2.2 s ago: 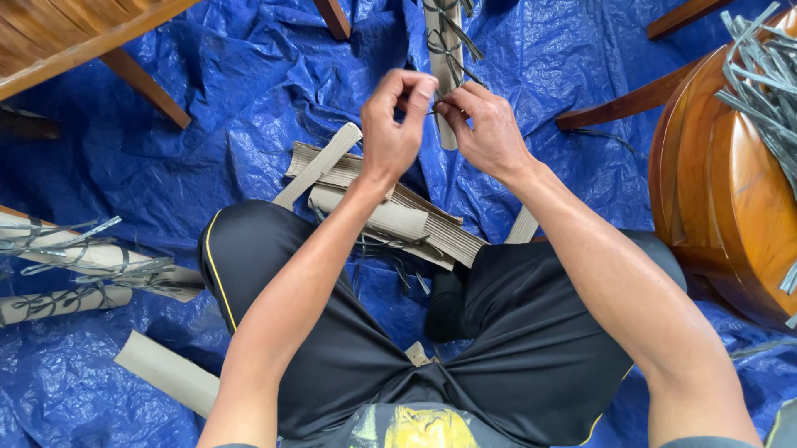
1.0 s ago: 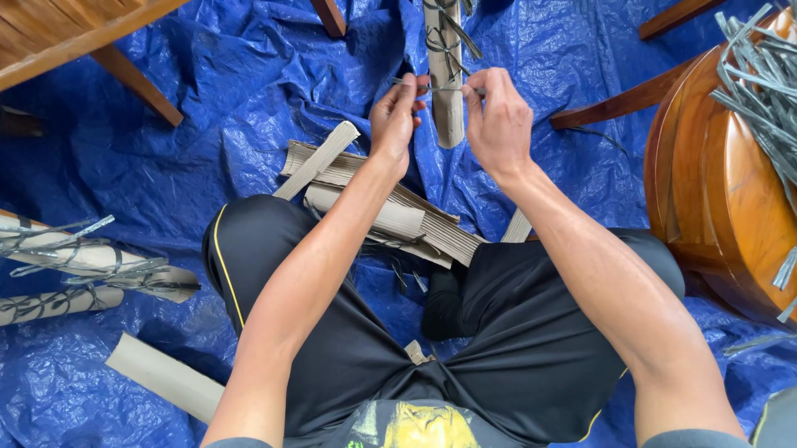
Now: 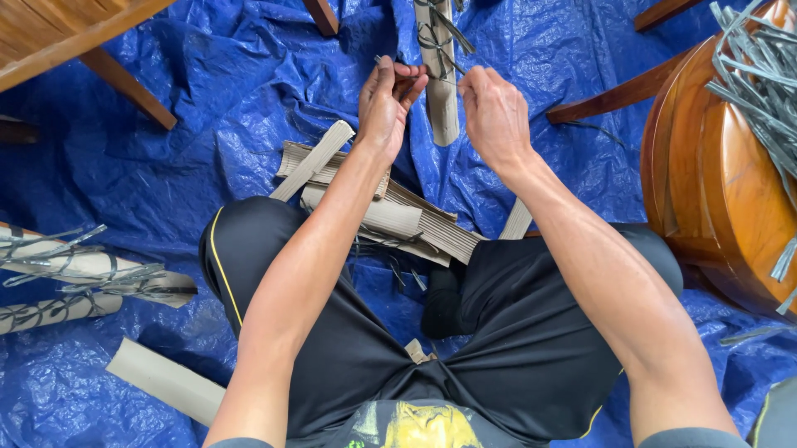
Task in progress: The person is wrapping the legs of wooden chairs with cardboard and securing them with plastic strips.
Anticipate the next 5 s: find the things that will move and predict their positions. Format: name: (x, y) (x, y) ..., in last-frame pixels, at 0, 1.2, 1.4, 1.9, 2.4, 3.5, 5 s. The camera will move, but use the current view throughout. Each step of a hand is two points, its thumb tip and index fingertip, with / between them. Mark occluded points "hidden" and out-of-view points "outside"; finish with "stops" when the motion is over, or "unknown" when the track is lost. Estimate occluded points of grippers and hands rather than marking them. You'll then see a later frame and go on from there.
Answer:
left hand: (383, 58)/(404, 74) (438, 89)/(429, 81) (435, 87)/(428, 86) (435, 79)/(439, 87) (434, 77)/(439, 86) (444, 82)/(438, 77) (339, 207)/(336, 209)
right hand: (462, 87)/(464, 88) (454, 85)/(461, 86) (450, 87)/(456, 86) (446, 88)/(443, 92) (437, 99)/(434, 108) (456, 69)/(449, 88) (412, 130)/(418, 126)

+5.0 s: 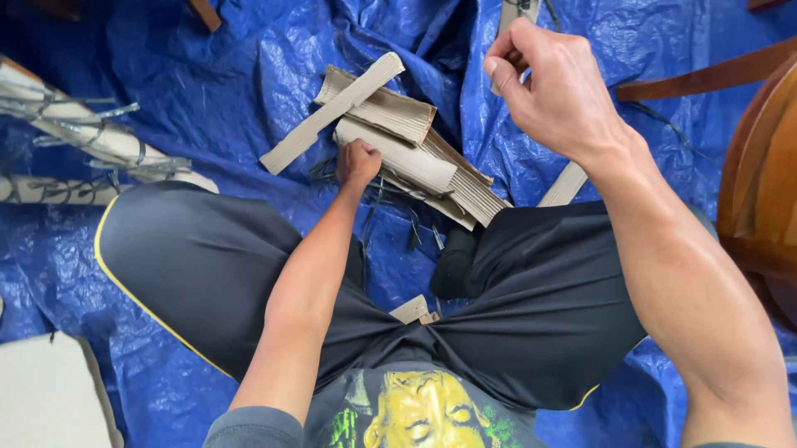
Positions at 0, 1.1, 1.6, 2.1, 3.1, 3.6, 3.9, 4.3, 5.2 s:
dark grey plastic strip: (349, 178) (366, 144) outside (521, 32) (550, 50) (542, 58) (535, 56) (532, 58) (508, 67)
left hand: (375, 150)/(372, 152) (402, 146)/(400, 140) (537, 68)/(544, 40) (506, 36)/(513, 28) (526, 20)/(517, 30) (516, 14)/(507, 20) (504, 24)/(493, 29) (495, 31)/(486, 36) (503, 67)/(494, 71)
right hand: (490, 62)/(498, 60) (484, 69)/(494, 67) (535, 21)/(529, 38) outside/(703, 1) (563, 40)/(557, 34) (554, 61)/(536, 81) (508, 87)/(494, 102) (489, 89)/(477, 103) (515, 82)/(521, 73)

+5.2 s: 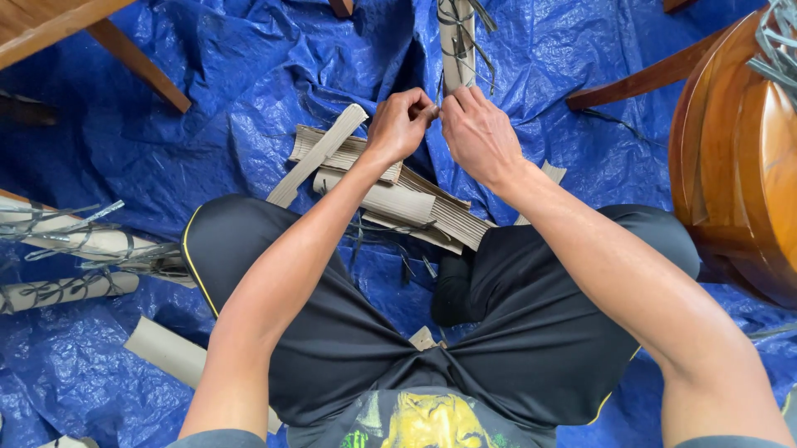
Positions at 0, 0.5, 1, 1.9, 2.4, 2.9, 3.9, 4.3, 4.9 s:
dark grey plastic strip: (438, 109) (438, 103) (446, 92) (454, 87) (447, 90) (447, 91) (453, 86) stops
left hand: (435, 109)/(428, 114) (440, 124)/(432, 123) (443, 95)/(434, 104) (448, 83)/(435, 94) (447, 94)/(434, 96) (446, 91)/(446, 99) (416, 72)/(417, 77) (423, 69)/(424, 73) (448, 85)/(440, 79)
right hand: (445, 123)/(448, 114) (446, 100)/(448, 90) (446, 107)/(443, 97) (456, 98)/(463, 98) (457, 95)/(460, 91) (458, 94)/(462, 91) (484, 86)/(490, 86) (464, 89)/(477, 88) (464, 88)/(468, 90)

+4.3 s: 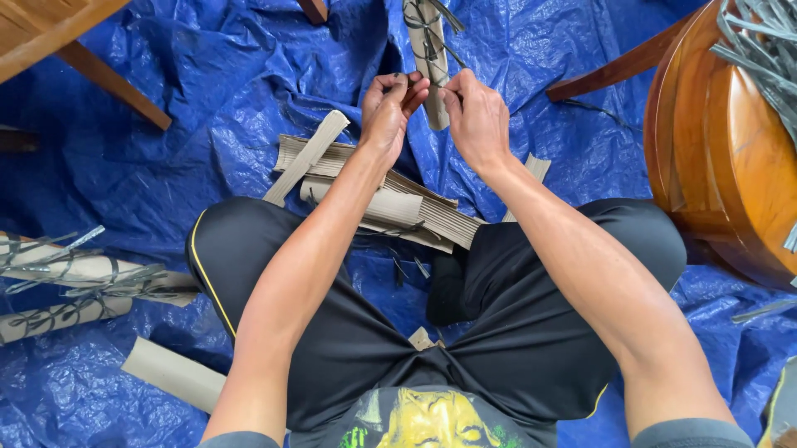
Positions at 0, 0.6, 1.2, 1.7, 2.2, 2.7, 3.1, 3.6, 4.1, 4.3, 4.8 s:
left hand: (401, 73)/(403, 77) (426, 88)/(418, 82) (426, 85)/(427, 93) (424, 87)/(429, 96) (424, 89)/(427, 99) (425, 90)/(424, 97) (424, 91)/(415, 88) (426, 92)/(421, 90) (415, 82)/(410, 82) (415, 82)/(410, 83) (376, 76)/(375, 71)
right hand: (442, 91)/(455, 90) (442, 90)/(446, 92) (433, 93)/(434, 98) (426, 103)/(420, 112) (436, 97)/(435, 110) (437, 93)/(432, 100) (434, 87)/(429, 96) (437, 86)/(430, 94) (445, 87)/(439, 98) (449, 87)/(443, 98) (465, 71)/(483, 69)

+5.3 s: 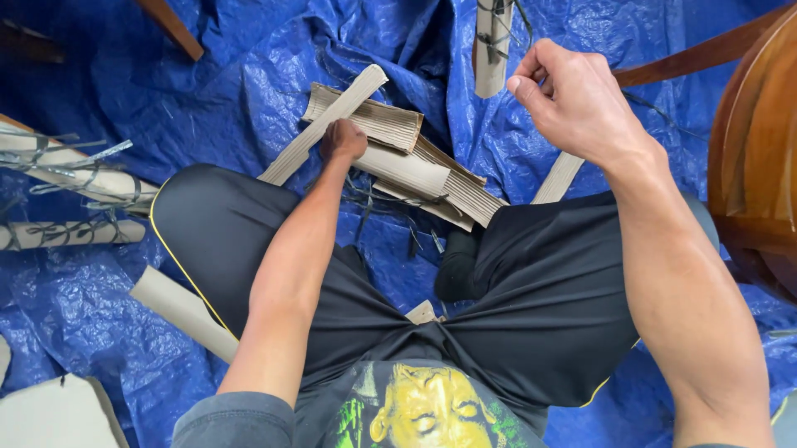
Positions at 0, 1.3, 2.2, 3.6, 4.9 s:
dark grey plastic strip: (350, 177) (374, 152) (493, 51) (506, 64) (486, 78)
left hand: (359, 133)/(358, 131) (360, 132)/(361, 129) (480, 26)/(486, 22) (480, 42)/(489, 54) (449, 85)/(446, 85)
right hand: (512, 82)/(525, 79) (512, 87)/(525, 83) (495, 79)/(485, 79) (513, 63)/(503, 48) (507, 90)/(503, 82)

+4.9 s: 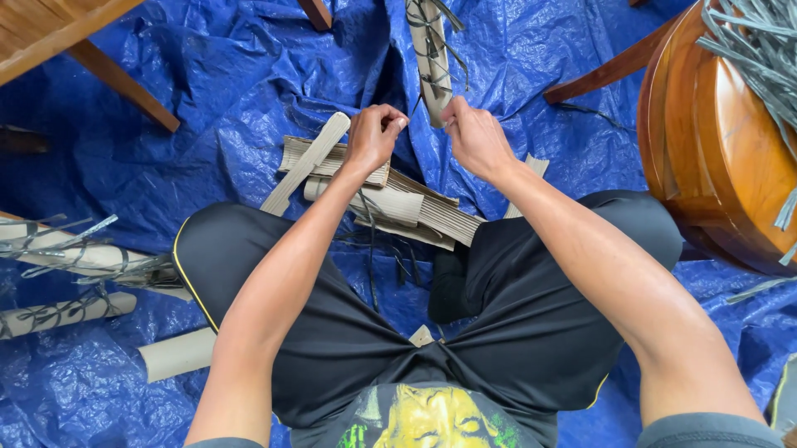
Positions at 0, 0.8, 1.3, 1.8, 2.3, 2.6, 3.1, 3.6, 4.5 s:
dark grey plastic strip: (436, 109) (424, 122) (427, 125) (433, 127) (432, 124) (421, 130) (434, 118) (433, 114) (435, 111)
left hand: (404, 120)/(403, 120) (418, 136)/(411, 136) (433, 145)/(429, 144) (439, 139)/(433, 142) (426, 121)/(424, 128) (413, 107)/(416, 104) (429, 119)/(422, 125) (416, 108)/(416, 117) (405, 97)/(406, 103)
right hand: (456, 118)/(451, 111) (434, 122)/(437, 117) (437, 122)/(430, 113) (439, 127)/(429, 117) (435, 130)/(434, 123) (428, 132)/(429, 126) (441, 122)/(446, 115) (447, 117)/(455, 114) (450, 115)/(456, 111)

